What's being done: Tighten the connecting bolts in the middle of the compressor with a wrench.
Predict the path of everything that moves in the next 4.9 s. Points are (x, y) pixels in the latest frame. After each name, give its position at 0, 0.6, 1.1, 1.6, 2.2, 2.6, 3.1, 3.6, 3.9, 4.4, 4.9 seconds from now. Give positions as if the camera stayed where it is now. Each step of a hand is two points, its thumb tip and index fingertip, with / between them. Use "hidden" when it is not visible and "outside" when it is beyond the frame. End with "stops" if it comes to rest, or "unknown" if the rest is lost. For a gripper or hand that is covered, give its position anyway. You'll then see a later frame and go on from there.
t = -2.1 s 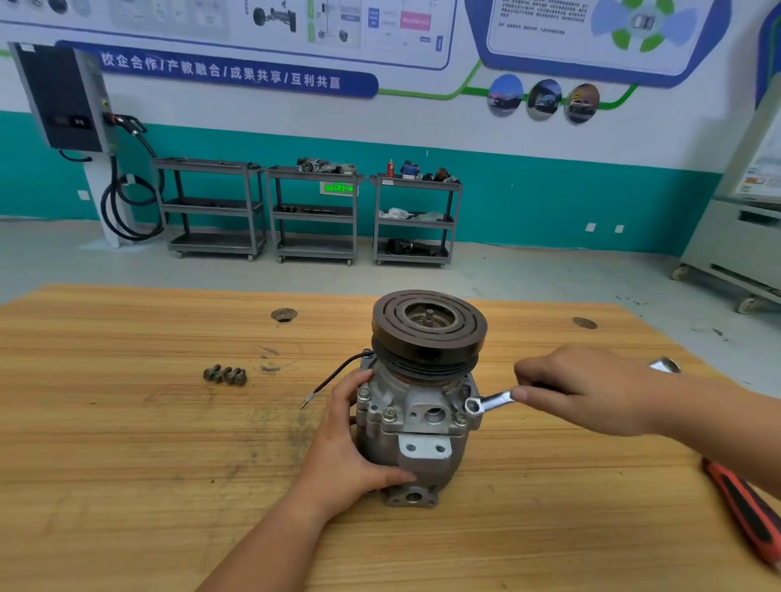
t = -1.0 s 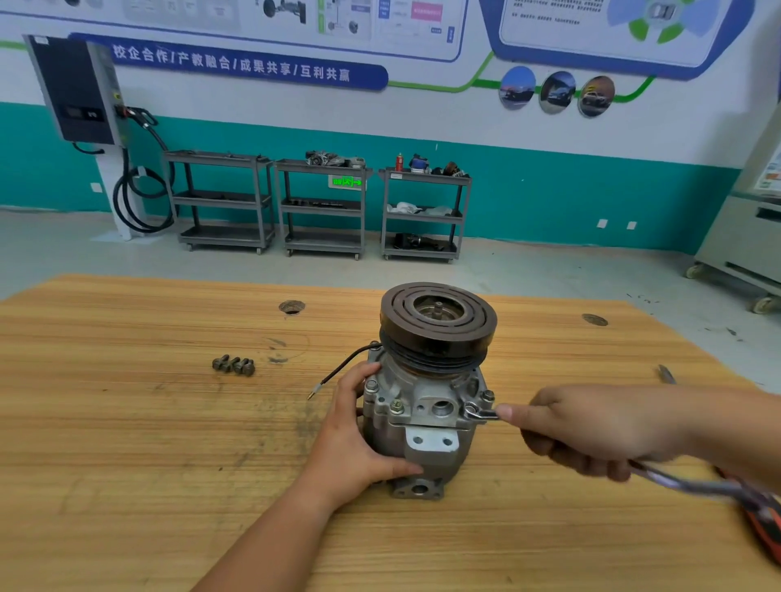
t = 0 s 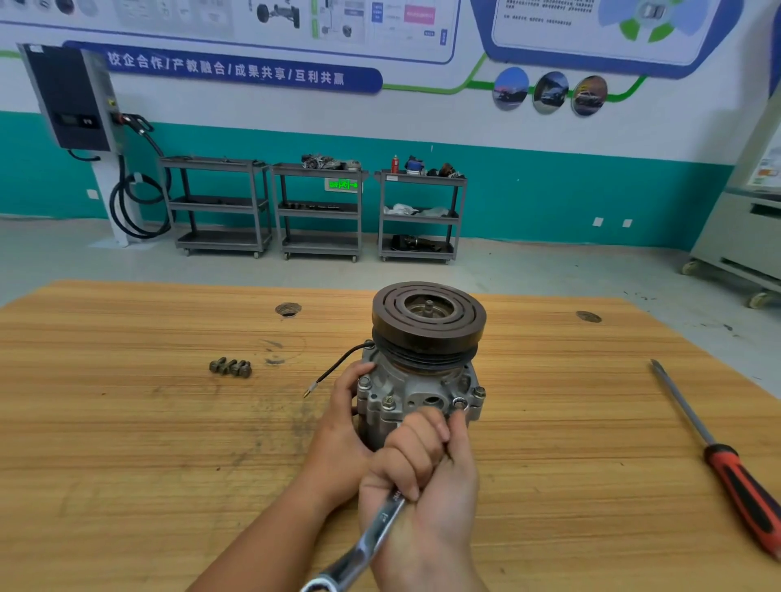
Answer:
silver double-ended ring wrench: (397, 497) (578, 498) (525, 355) (513, 346) (504, 347) (525, 357) (554, 374) (611, 428) (611, 450) (635, 414) (554, 346)
left hand: (410, 438)/(379, 363) (423, 467)/(373, 358) (425, 470)/(372, 355) (425, 465)/(377, 355) (415, 449)/(378, 360) (415, 445)/(377, 344) (425, 449)/(386, 353) (445, 453)/(381, 360) (447, 454)/(379, 359) (424, 448)/(379, 356) (417, 437)/(379, 348)
right hand: (461, 397)/(443, 438) (524, 440)/(522, 477) (486, 393)/(506, 379) (484, 374)/(500, 366) (475, 379)/(479, 372) (484, 394)/(504, 381) (492, 416)/(512, 397) (472, 401)/(537, 429) (466, 390)/(516, 427) (563, 397)/(592, 420) (521, 365)/(526, 366)

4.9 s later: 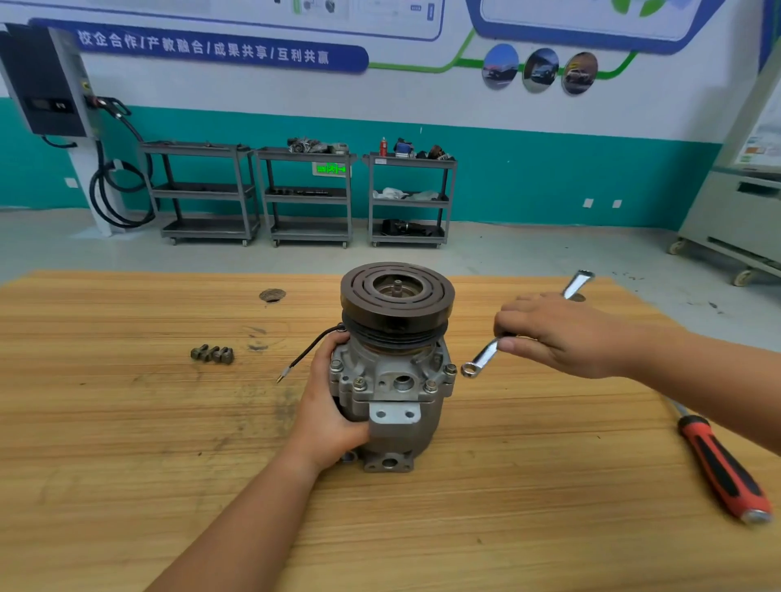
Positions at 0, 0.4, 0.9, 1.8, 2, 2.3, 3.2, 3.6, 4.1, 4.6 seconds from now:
grey metal compressor with pulley: (393, 369) (394, 368) (394, 369) (402, 378) (403, 382) (407, 379) (403, 382) stops
silver double-ended ring wrench: (530, 323) (496, 316) (546, 343) (568, 394) (577, 375) (561, 340) (590, 375) (569, 340) (595, 353) (538, 318)
left hand: (398, 417)/(357, 330) (402, 419)/(358, 330) (400, 424)/(358, 339) (448, 446)/(357, 371) (471, 502)/(374, 403) (340, 405)/(307, 350) (348, 380)/(325, 337) (354, 388)/(328, 337) (356, 395)/(335, 346) (361, 391)/(340, 348)
right hand: (496, 344)/(503, 345) (466, 340)/(483, 340) (477, 370)/(508, 367) (479, 388)/(502, 404) (496, 376)/(532, 397) (496, 356)/(531, 370) (482, 352)/(520, 372) (488, 342)/(520, 362) (525, 343)/(547, 358) (497, 333)/(509, 346)

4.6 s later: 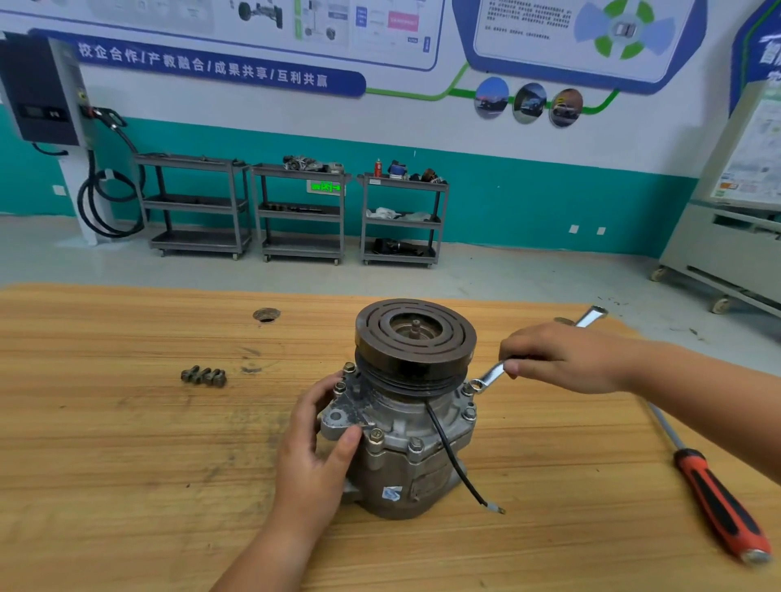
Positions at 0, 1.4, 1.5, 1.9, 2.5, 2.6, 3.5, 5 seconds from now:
silver double-ended ring wrench: (539, 349) (588, 496) (621, 502) (584, 380) (533, 354) (529, 355) (576, 494) (557, 393)
left hand: (364, 423)/(341, 376) (355, 429)/(342, 379) (353, 430)/(341, 379) (351, 416)/(342, 373) (345, 412)/(330, 371) (340, 416)/(336, 377) (346, 404)/(334, 368) (341, 414)/(336, 369)
right hand: (499, 363)/(511, 377) (524, 442)/(526, 465) (546, 444)/(549, 477) (536, 371)/(522, 385) (485, 369)/(529, 376) (479, 371)/(517, 380) (491, 419)/(518, 441) (482, 391)/(530, 406)

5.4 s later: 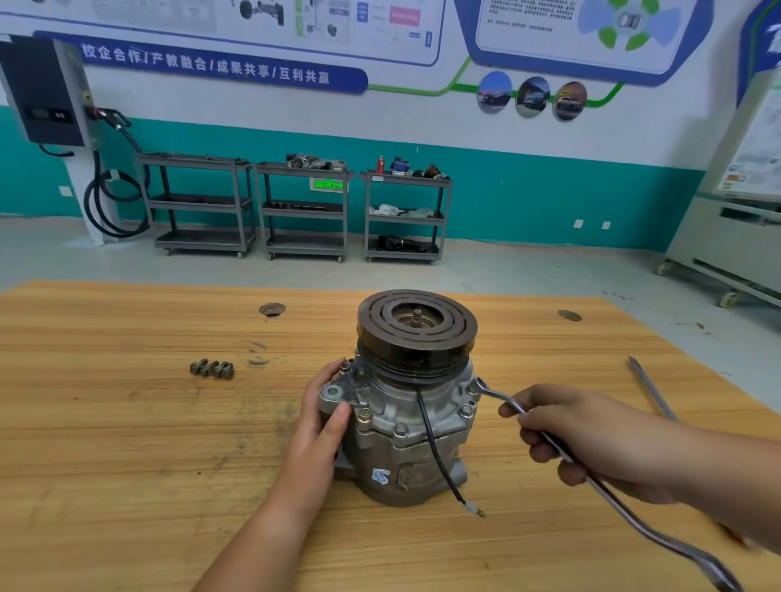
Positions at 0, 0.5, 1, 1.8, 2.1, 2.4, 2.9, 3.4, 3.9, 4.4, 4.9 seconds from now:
silver double-ended ring wrench: (591, 477) (558, 347) (553, 346) (574, 474) (551, 479) (515, 473) (599, 487) (579, 343) (525, 342) (561, 359) (596, 399)
left hand: (345, 405)/(343, 358) (346, 404)/(343, 359) (347, 395)/(342, 357) (348, 391)/(343, 356) (383, 441)/(347, 358) (387, 448)/(352, 367) (384, 438)/(347, 361) (385, 432)/(349, 364) (392, 448)/(349, 367) (401, 463)/(375, 399) (418, 460)/(356, 381)
right hand: (511, 419)/(495, 425) (521, 361)/(500, 365) (497, 372)/(494, 381) (491, 387)/(491, 404) (486, 390)/(483, 401) (479, 388)/(473, 394) (522, 416)/(498, 447) (535, 363)/(556, 368) (494, 376)/(509, 368) (495, 390)/(528, 386) (473, 373)/(528, 399)

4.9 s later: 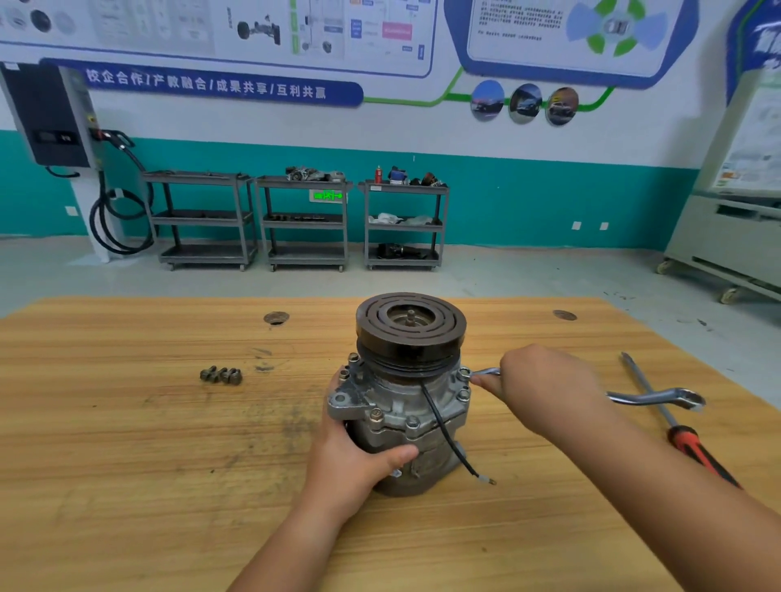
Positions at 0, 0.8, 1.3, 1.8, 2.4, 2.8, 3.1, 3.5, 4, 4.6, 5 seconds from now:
silver double-ended ring wrench: (581, 388) (556, 354) (525, 339) (575, 365) (530, 344) (529, 338) (516, 347) (549, 380) (462, 488) (555, 371) (522, 352)
left hand: (417, 451)/(358, 380) (346, 376)/(348, 365) (348, 382)/(353, 378) (369, 399)/(365, 355) (427, 441)/(368, 367) (362, 409)/(338, 351) (358, 405)/(348, 360) stops
right hand: (467, 369)/(518, 391) (515, 370)/(541, 376) (492, 362)/(507, 362) (487, 373)/(533, 387) (478, 342)/(493, 347) (496, 358)/(493, 362) (489, 366)/(496, 373) (486, 380)/(530, 401) (456, 399)/(446, 402) (505, 372)/(530, 388) (482, 364)/(502, 377)

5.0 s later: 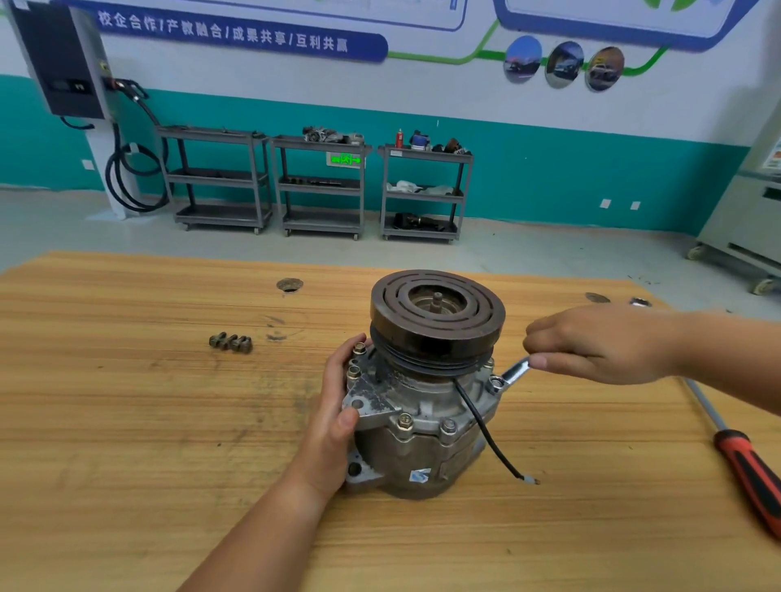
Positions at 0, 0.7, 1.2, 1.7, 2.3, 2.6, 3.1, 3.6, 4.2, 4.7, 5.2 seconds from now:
silver double-ended ring wrench: (572, 342) (515, 514) (605, 358) (564, 334) (606, 501) (645, 424) (585, 339) (569, 338) (641, 388) (626, 396) (577, 334)
left hand: (373, 393)/(369, 334) (376, 400)/(369, 336) (380, 399)/(368, 339) (380, 402)/(368, 338) (379, 402)/(371, 337) (378, 403)/(371, 337) (380, 398)/(368, 337) (381, 397)/(371, 334) (393, 422)/(370, 345) (400, 416)/(364, 346) (448, 430)/(364, 360)
right hand: (524, 353)/(543, 368) (496, 405)/(506, 432) (549, 374)/(531, 379) (518, 362)/(522, 373) (498, 397)/(516, 414) (556, 388)/(531, 401) (528, 362)/(562, 363) (515, 385)/(536, 372) (494, 374)/(559, 394) (546, 410)/(522, 401) (529, 381)/(527, 369)

